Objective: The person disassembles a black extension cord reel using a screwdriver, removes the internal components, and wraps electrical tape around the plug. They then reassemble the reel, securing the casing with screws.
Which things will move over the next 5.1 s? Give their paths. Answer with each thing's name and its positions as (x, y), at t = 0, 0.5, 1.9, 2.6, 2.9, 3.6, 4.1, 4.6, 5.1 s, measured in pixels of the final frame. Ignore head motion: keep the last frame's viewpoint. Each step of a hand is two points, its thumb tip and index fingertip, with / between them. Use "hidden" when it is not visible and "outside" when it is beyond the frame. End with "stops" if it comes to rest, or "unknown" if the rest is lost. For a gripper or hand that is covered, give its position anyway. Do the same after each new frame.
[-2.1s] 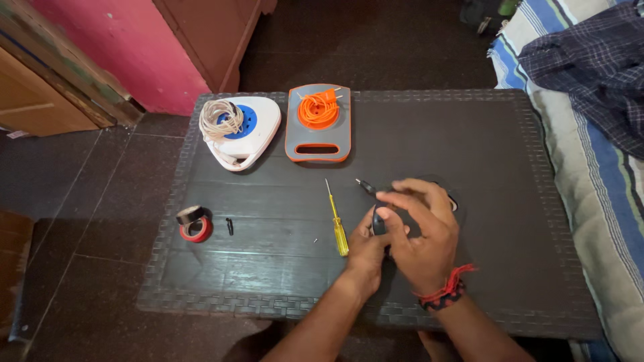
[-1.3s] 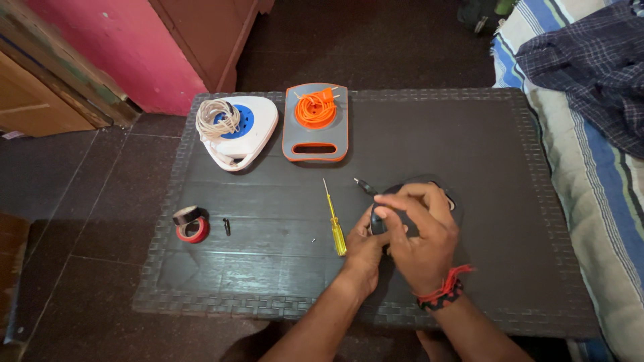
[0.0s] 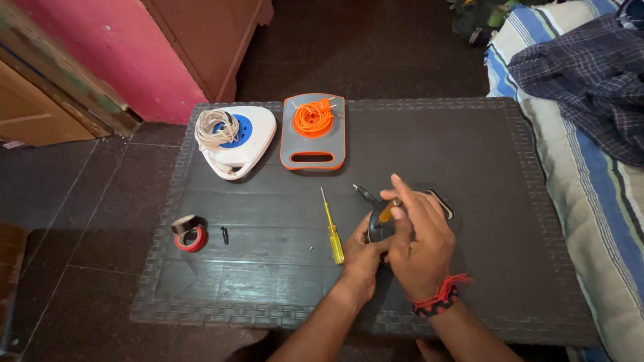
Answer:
black reel base casing: (404, 221) (404, 222) (402, 228) (412, 217) (425, 223) (414, 218) (392, 237) (395, 233) (394, 231)
peach reel cover: hidden hidden (380, 183) hidden hidden hidden (388, 222) (394, 218) (394, 217)
black cord with plug: (365, 193) (365, 193) (340, 219) (335, 214) (354, 200) stops
amber-handled screwdriver: (388, 211) (387, 210) (455, 193) (463, 243) (467, 264) (432, 246) (402, 230) (387, 252) (384, 251)
left hand: (398, 238)/(389, 209) (397, 238)/(388, 209) (368, 218)/(372, 202) (359, 210)/(346, 197) (315, 252)/(303, 243) (280, 231)/(277, 222) (336, 206)/(371, 203) (339, 208)/(366, 210) (335, 214)/(361, 210)
right hand: (398, 210)/(394, 183) (392, 207)/(385, 182) (447, 204)/(461, 175) (439, 194)/(437, 200) (458, 201)/(462, 211) (427, 207)/(434, 202) (400, 259)/(387, 222) (371, 265)/(374, 249) (369, 261)/(376, 247)

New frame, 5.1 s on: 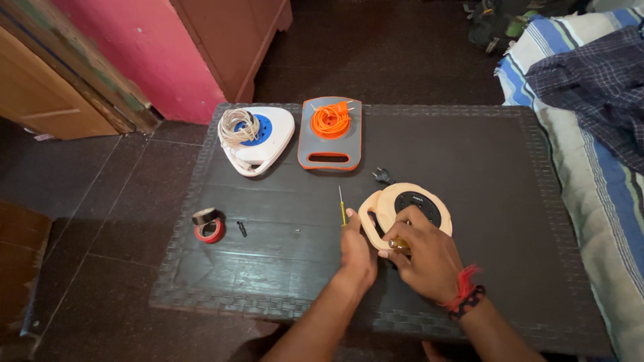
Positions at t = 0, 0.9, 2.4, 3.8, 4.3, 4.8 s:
black reel base casing: (406, 229) (404, 223) (378, 230) (470, 206) (473, 199) (475, 198)
peach reel cover: (406, 215) (404, 207) (481, 197) hidden hidden hidden
round black socket plate: (418, 210) (417, 206) (390, 224) (481, 203) (484, 195) (486, 194)
amber-handled screwdriver: (396, 244) (392, 244) (511, 252) (540, 213) (544, 205) (543, 203)
left hand: (348, 211)/(374, 208) (353, 207)/(377, 206) (357, 218)/(349, 217) (426, 234)/(430, 231) (387, 191)/(389, 182) (393, 184)/(401, 184)
right hand: (381, 253)/(388, 240) (388, 248)/(383, 232) (530, 207)/(527, 206) (520, 190)/(517, 189) (522, 183)/(516, 187) (522, 182)/(516, 187)

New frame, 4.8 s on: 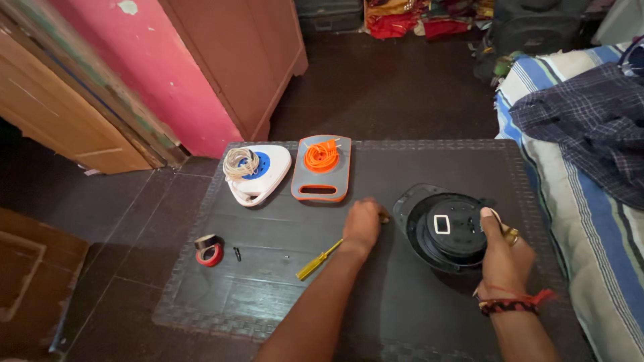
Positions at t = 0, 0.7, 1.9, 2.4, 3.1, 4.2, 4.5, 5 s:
black reel base casing: (447, 229) (384, 268) (345, 286) (348, 281) (348, 281) (346, 280) (345, 288) (340, 282)
round black socket plate: (457, 225) (405, 252) (374, 277) (371, 274) (368, 275) (364, 270) (370, 257) (357, 241)
amber-handled screwdriver: (509, 234) (448, 241) (407, 258) (439, 241) (401, 253) hidden hidden (386, 267)
left hand: (377, 215)/(385, 216) (290, 259)/(293, 258) (280, 250)/(274, 243) (376, 307)/(365, 245) (330, 250)/(328, 243) (344, 252)/(344, 248) (343, 245)/(347, 241) (369, 264)/(357, 226)
right hand: (487, 214)/(486, 219) (422, 230)/(426, 222) (389, 256)/(396, 250) (429, 237)/(420, 238) (376, 251)/(401, 266) (347, 281)/(379, 262) (357, 269)/(379, 263) (378, 231)/(370, 248)

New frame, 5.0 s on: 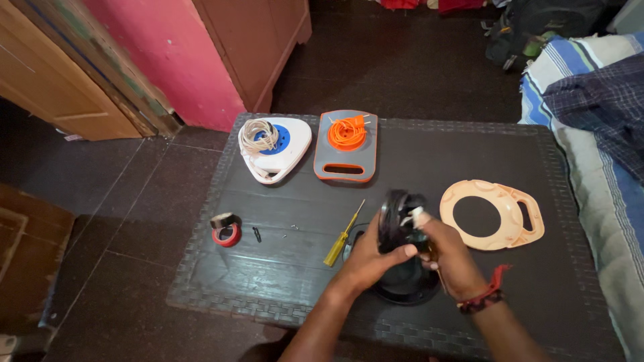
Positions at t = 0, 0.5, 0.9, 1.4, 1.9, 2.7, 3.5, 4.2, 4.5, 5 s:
black reel base casing: (402, 271) (402, 271) (402, 271) (402, 271) (402, 271) (402, 271) (432, 215) (444, 206) stops
round black socket plate: (394, 221) (368, 206) (343, 191) (383, 215) (399, 233) (368, 205) (346, 201) (391, 237) (408, 280) (411, 320)
dark plastic spool ring: hidden hidden hidden hidden hidden hidden hidden (404, 233) (418, 273) (415, 309)
black cord with plug: (410, 215) (410, 215) (410, 215) (410, 215) (410, 215) hidden hidden (367, 214) (377, 316) (377, 316)
amber-handled screwdriver: (427, 249) (433, 223) (456, 238) (432, 236) (432, 232) (441, 226) (485, 244) (471, 239) (438, 306) (450, 292)
left hand: (412, 247)/(392, 205) (368, 211)/(377, 200) (352, 198)/(353, 185) (376, 214)/(393, 218) (390, 234)/(409, 235) (353, 210)/(377, 202) (330, 215)/(361, 191) (414, 264)/(393, 232) (425, 287)/(406, 264) (412, 336)/(406, 311)
right hand: (421, 212)/(407, 228) (418, 219)/(427, 201) (436, 238)/(449, 231) (419, 245)/(430, 232) (422, 241)/(426, 223) (426, 238)/(432, 218) (472, 227)/(483, 220) (450, 241)/(475, 223) (420, 307)/(445, 274) (441, 346)/(443, 327)

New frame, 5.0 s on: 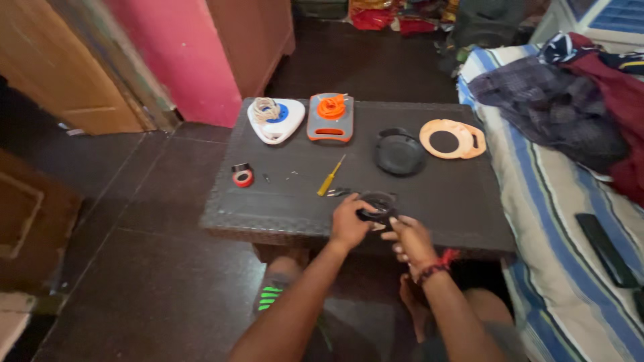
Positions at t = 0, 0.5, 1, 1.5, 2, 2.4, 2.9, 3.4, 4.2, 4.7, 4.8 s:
round black socket plate: (375, 213) (378, 195) (370, 213) (370, 213) (370, 213) (370, 213) (367, 217) (365, 218) (387, 222) (419, 203) (416, 183)
dark plastic spool ring: (377, 204) (398, 143) (392, 152) (382, 165) (416, 187) (434, 202) (433, 202) (446, 173) stops
black cord with plug: (340, 192) (340, 192) (340, 192) (340, 192) (340, 192) (340, 192) (340, 192) (340, 192) (340, 192) (348, 177) (344, 168)
amber-handled screwdriver: (398, 190) (405, 187) (412, 184) (396, 202) (422, 205) (432, 217) (407, 217) (385, 217) (419, 205) (440, 198) (438, 208)
yellow tester screwdriver: (330, 179) (330, 179) (330, 179) (330, 179) (330, 179) (330, 179) (330, 179) (330, 179) (330, 179) (317, 171) (315, 168)
left hand: (377, 223)/(372, 206) (388, 204)/(380, 187) (366, 192)/(358, 177) (379, 202)/(375, 182) (355, 198)/(355, 186) (357, 220)/(346, 197) (368, 218)/(362, 202) (356, 214)/(358, 189) (349, 203)/(347, 192) (326, 197)/(328, 192) (328, 194)/(331, 186)
right hand: (394, 219)/(396, 215) (390, 190)/(393, 202) (393, 195)/(415, 171) (380, 208)/(393, 178) (422, 184)/(415, 191) (439, 183)/(430, 203) (421, 221)/(460, 194) (381, 227)/(379, 222) (402, 212)/(402, 217) (436, 197)/(430, 200) (435, 186)/(430, 182)

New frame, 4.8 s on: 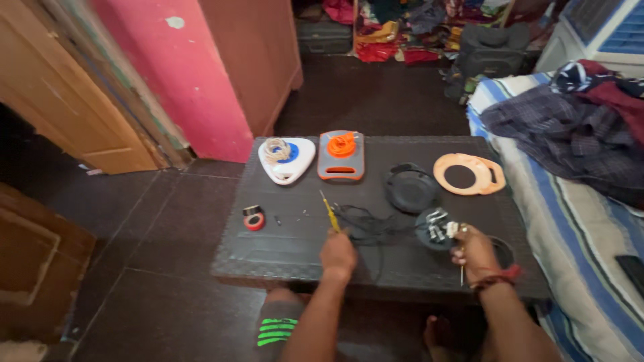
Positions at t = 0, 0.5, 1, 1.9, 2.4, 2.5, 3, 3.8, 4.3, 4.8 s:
round black socket plate: (437, 228) (455, 205) (437, 218) (396, 232) (407, 228) (408, 225) (412, 230) (414, 223) (395, 228) (388, 234)
black cord with plug: (364, 225) (353, 233) (357, 240) (337, 228) (340, 228) (341, 228) (341, 229) (344, 224) (336, 221) (336, 223)
amber-handled screwdriver: (462, 256) (448, 243) (448, 244) (427, 236) (432, 234) (431, 233) (436, 235) (437, 231) (426, 228) (424, 229)
yellow tester screwdriver: (331, 215) (327, 214) (314, 215) stops
left hand: (345, 242)/(348, 232) (350, 253)/(343, 228) (334, 248)/(323, 231) (388, 245)/(377, 219) (394, 246)/(393, 240) (399, 247)/(396, 246) (406, 244)/(398, 253) (401, 239)/(392, 253) (379, 225)/(377, 211) (396, 239)/(386, 227)
right hand: (458, 232)/(452, 228) (464, 217)/(454, 213) (445, 225)/(448, 226) (411, 233)/(408, 226) (415, 231)/(419, 229) (414, 230)/(416, 229) (427, 224)/(426, 235) (429, 222)/(424, 230) (415, 225)/(412, 223) (407, 224)/(412, 228)

